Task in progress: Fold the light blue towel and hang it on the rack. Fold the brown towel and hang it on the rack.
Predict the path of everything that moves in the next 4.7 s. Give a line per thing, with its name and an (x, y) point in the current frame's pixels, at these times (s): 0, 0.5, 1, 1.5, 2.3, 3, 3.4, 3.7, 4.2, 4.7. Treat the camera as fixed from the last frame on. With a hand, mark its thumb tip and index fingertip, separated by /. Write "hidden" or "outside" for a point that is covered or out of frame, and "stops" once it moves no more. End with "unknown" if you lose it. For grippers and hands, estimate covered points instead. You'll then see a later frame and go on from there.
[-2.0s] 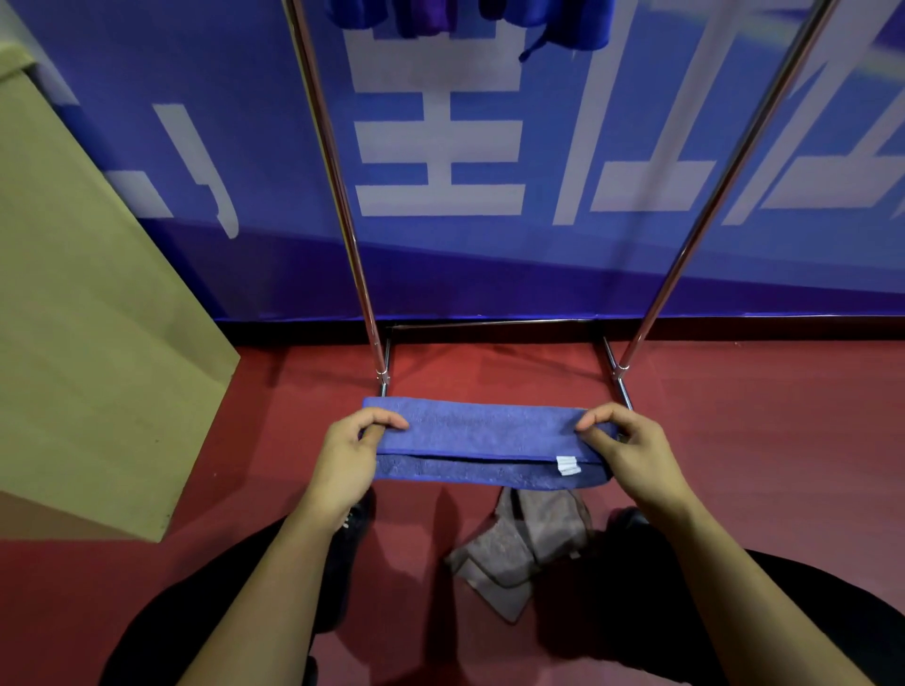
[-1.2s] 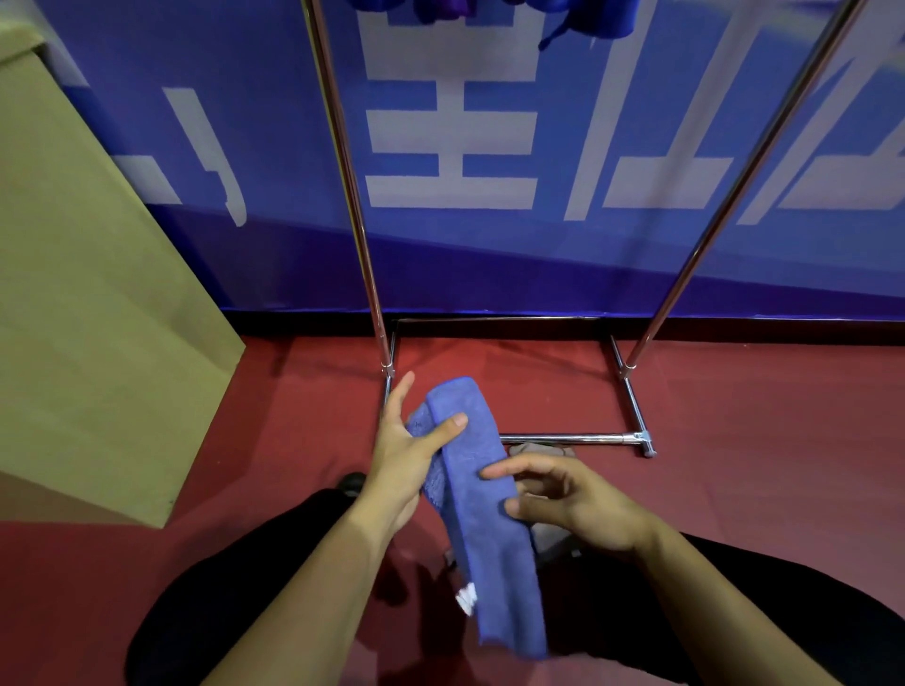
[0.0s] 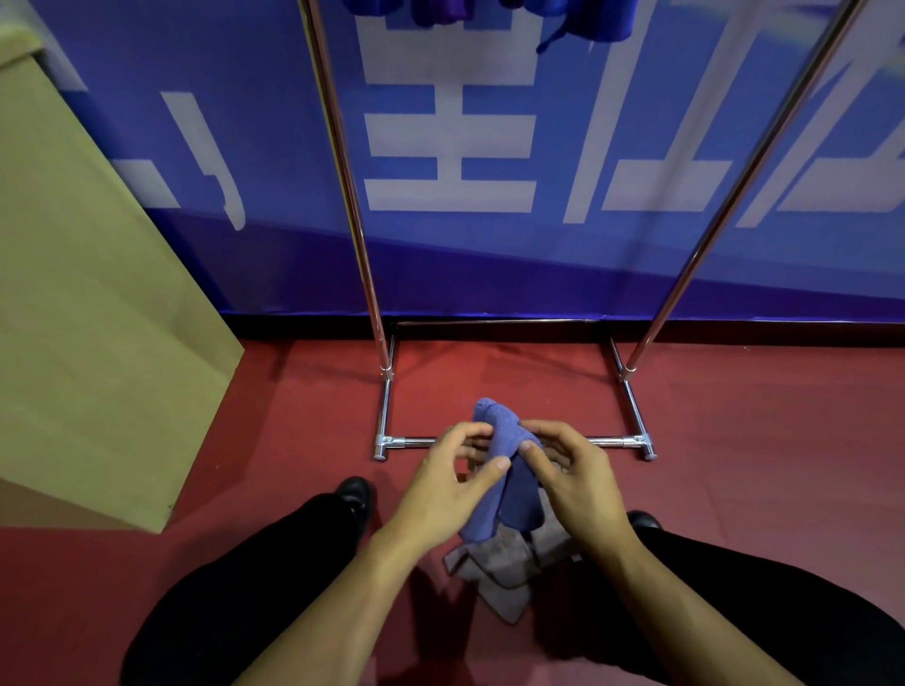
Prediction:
light blue towel: (505, 467) (498, 475) (509, 442) (626, 148) outside outside outside outside hidden hidden
left hand: (505, 457)/(498, 434) (483, 435)/(496, 421) (502, 438)/(502, 394) (603, 155)/(610, 101) outside outside outside outside (559, 339)/(569, 340) (518, 465)/(519, 468)
right hand: (523, 445)/(521, 428) (517, 444)/(510, 432) (522, 430)/(510, 406) (661, 138)/(650, 117) outside outside outside outside (610, 356)/(599, 353) (543, 477)/(550, 476)

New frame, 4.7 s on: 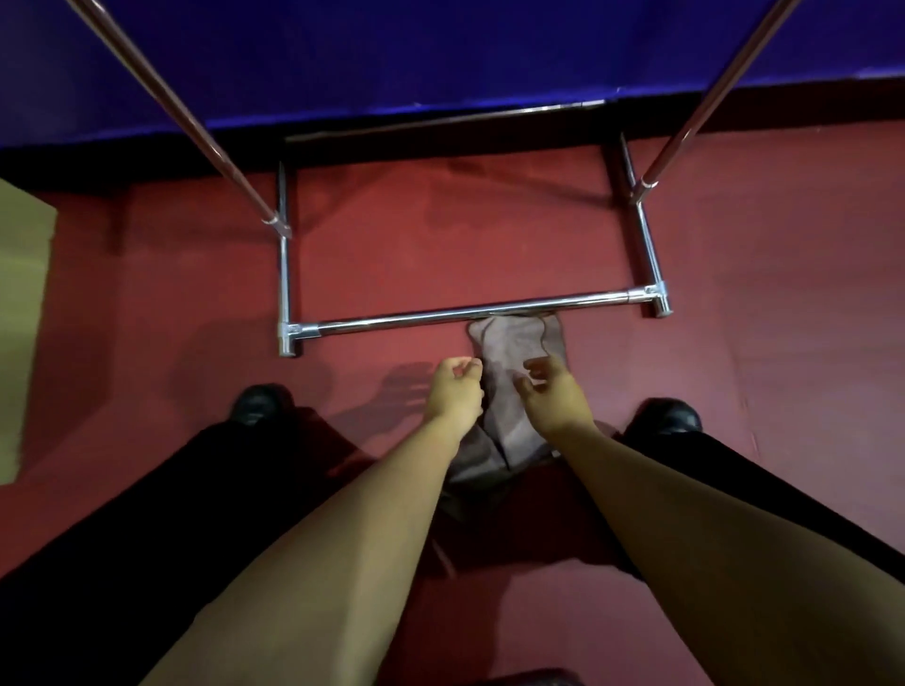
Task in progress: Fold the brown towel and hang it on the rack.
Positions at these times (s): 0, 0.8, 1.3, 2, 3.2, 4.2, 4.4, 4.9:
brown towel: (512, 382) (505, 409) (418, 433) (336, 366) (329, 300) (347, 337) (352, 349) (370, 340)
left hand: (476, 362)/(478, 364) (502, 382)/(501, 384) (353, 384)/(404, 389) (285, 331)/(304, 363) (113, 254)/(106, 157) (132, 309)/(163, 237) (163, 325)/(163, 252) (188, 326)/(176, 279)
right hand: (512, 374)/(524, 367) (504, 381)/(515, 407) (417, 378)/(382, 386) (423, 372)/(318, 244) (629, 154)/(461, 237) (638, 141)/(505, 221) (659, 140)/(523, 229) (590, 283)/(548, 233)

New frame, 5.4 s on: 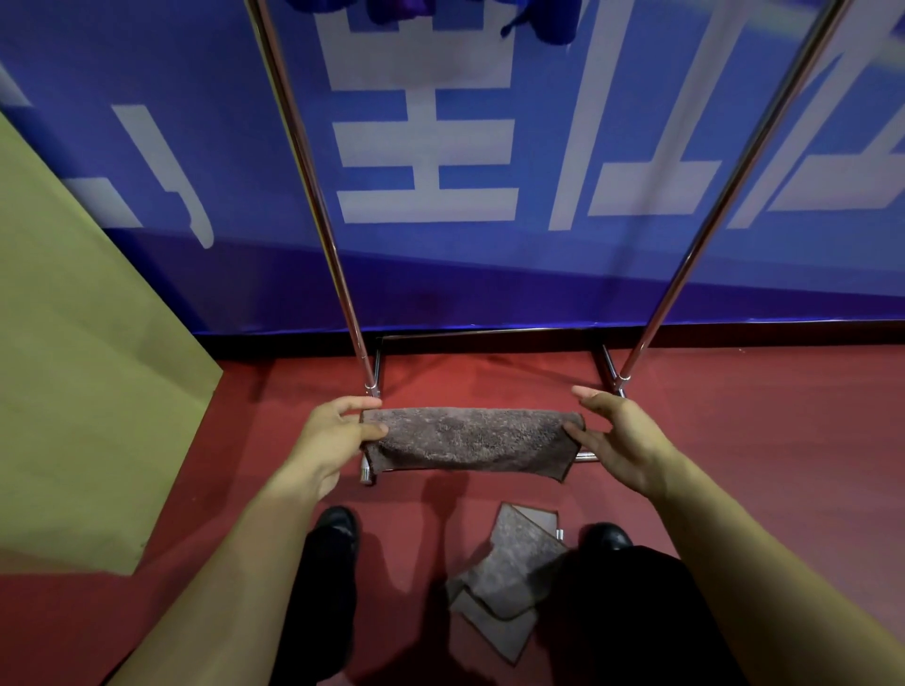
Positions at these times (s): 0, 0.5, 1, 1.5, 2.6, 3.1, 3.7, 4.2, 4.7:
brown towel: (474, 440) (473, 436) (479, 436) (486, 420) (480, 425) (482, 416) (481, 416) (478, 432) (453, 470)
left hand: (386, 434)/(384, 407) (394, 421)/(399, 405) (382, 424)/(386, 404) (397, 390)/(396, 402) (390, 427)/(392, 404) (375, 419)/(381, 408) (388, 408)/(396, 403) (376, 424)/(409, 393) (437, 449)/(483, 453)
right hand: (582, 403)/(568, 390) (562, 458)/(559, 425) (558, 431)/(559, 412) (572, 388)/(577, 383) (570, 423)/(563, 412) (586, 403)/(577, 402) (577, 408)/(563, 403) (568, 448)/(550, 402) (478, 478)/(475, 442)

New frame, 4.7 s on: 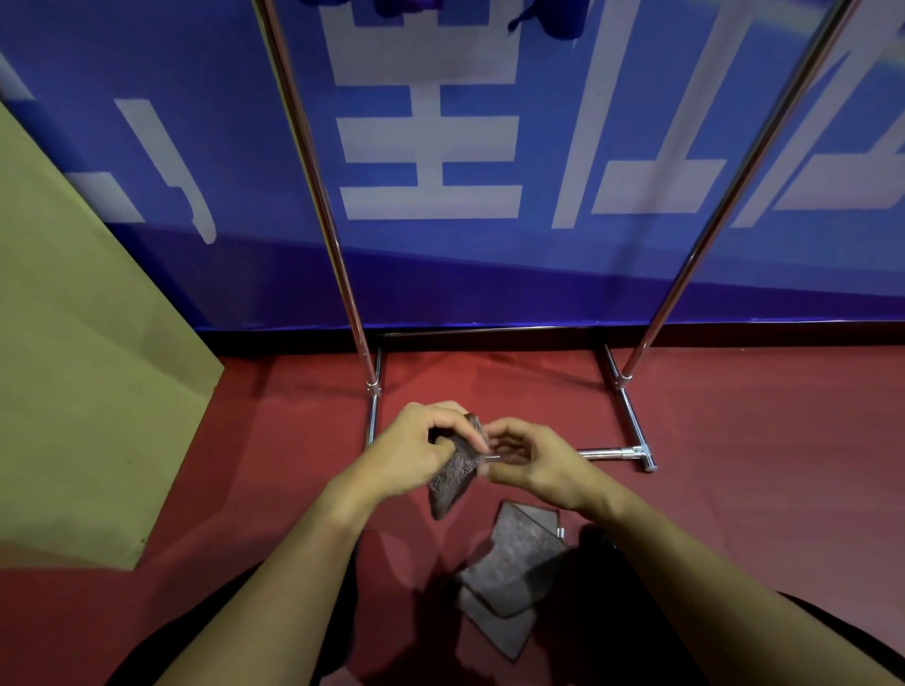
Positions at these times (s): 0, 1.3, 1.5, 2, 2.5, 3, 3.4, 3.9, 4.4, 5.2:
brown towel: (455, 467) (493, 431) (486, 440) (478, 441) (477, 426) (494, 435) (498, 425) (553, 351) outside outside
left hand: (440, 446)/(487, 450) (500, 434)/(485, 395) (484, 429)/(463, 375) (474, 421)/(470, 383) (466, 402)/(476, 385) (485, 420)/(486, 380) (490, 426)/(485, 373) (547, 336)/(549, 284) outside outside
right hand: (481, 475)/(477, 440) (513, 403)/(511, 386) (509, 407)/(536, 375) (487, 433)/(496, 420) (497, 411)/(485, 393) (500, 415)/(496, 392) (511, 413)/(494, 391) (584, 328)/(565, 304) outside outside

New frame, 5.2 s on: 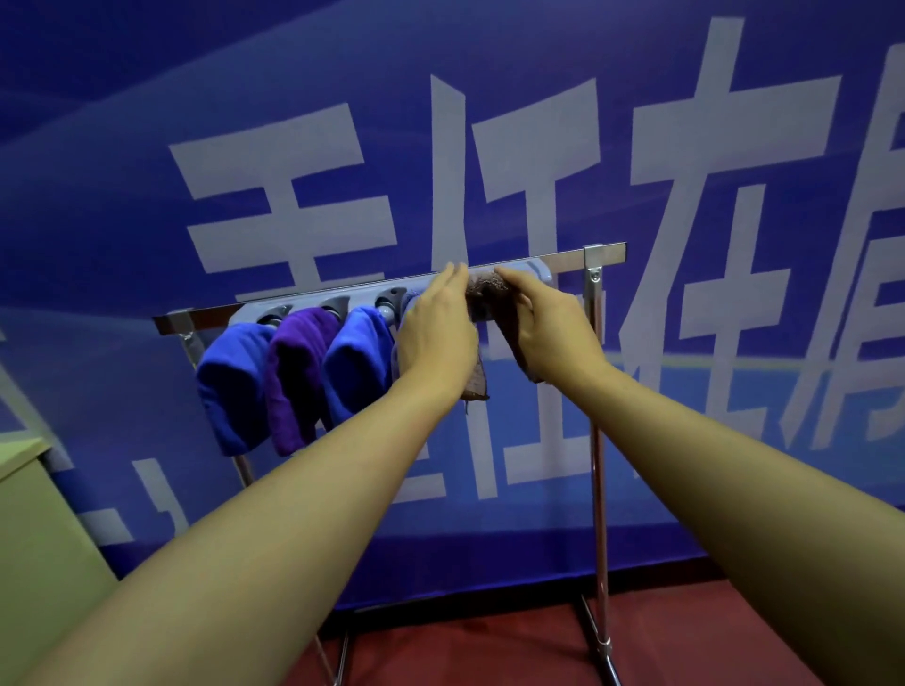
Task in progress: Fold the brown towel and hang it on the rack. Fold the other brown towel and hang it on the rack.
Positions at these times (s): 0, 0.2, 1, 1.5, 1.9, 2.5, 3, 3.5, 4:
brown towel: (492, 318) (503, 334) (504, 336) (503, 349) (529, 353) stops
left hand: (444, 309)/(456, 258) (463, 332)/(475, 290) (459, 323)/(471, 286) (474, 312)/(495, 327) (417, 458)/(442, 467) outside outside outside outside
right hand: (521, 304)/(501, 263) (531, 322)/(508, 280) (526, 327)/(503, 284) (501, 315)/(491, 298) (496, 468)/(495, 446) outside outside outside outside

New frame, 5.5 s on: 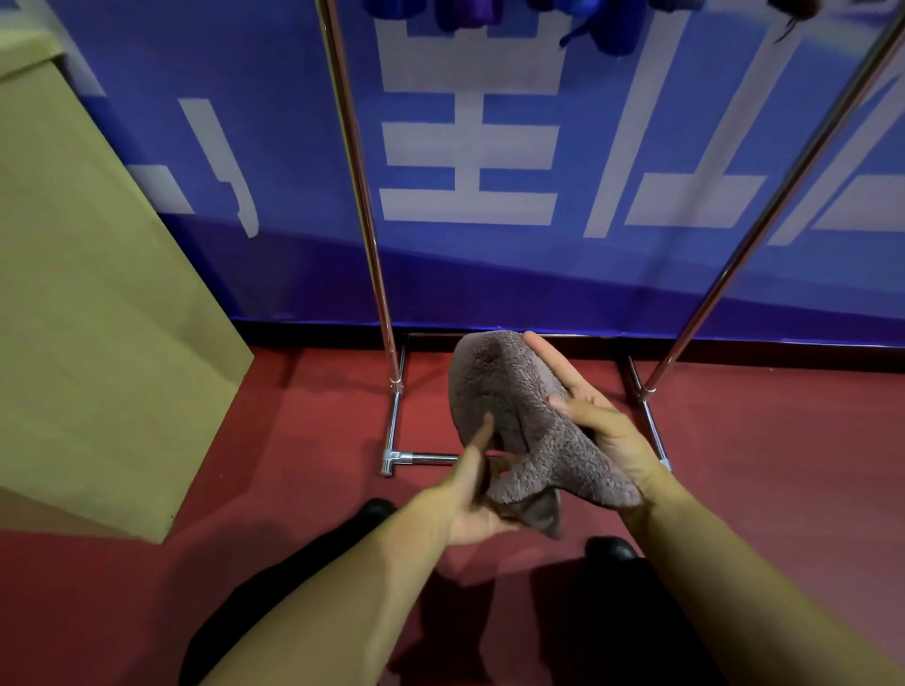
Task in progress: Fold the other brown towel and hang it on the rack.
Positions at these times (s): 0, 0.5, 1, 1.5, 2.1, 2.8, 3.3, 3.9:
brown towel: (520, 424) (525, 419) (525, 424) (520, 402) (519, 388) (515, 414) (515, 411) (513, 405)
left hand: (496, 413)/(543, 463) (481, 396)/(489, 402) (440, 405)/(449, 385) (432, 397)/(425, 366) (447, 426)/(399, 337) (423, 395)/(419, 369) (424, 399)/(417, 381) (419, 379)/(409, 381)
right hand: (541, 407)/(521, 342) (549, 393)/(539, 329) (582, 411)/(586, 360) (599, 398)/(603, 368) (599, 387)/(609, 347) (610, 389)/(615, 371) (611, 400)/(615, 377) (615, 382)/(627, 368)

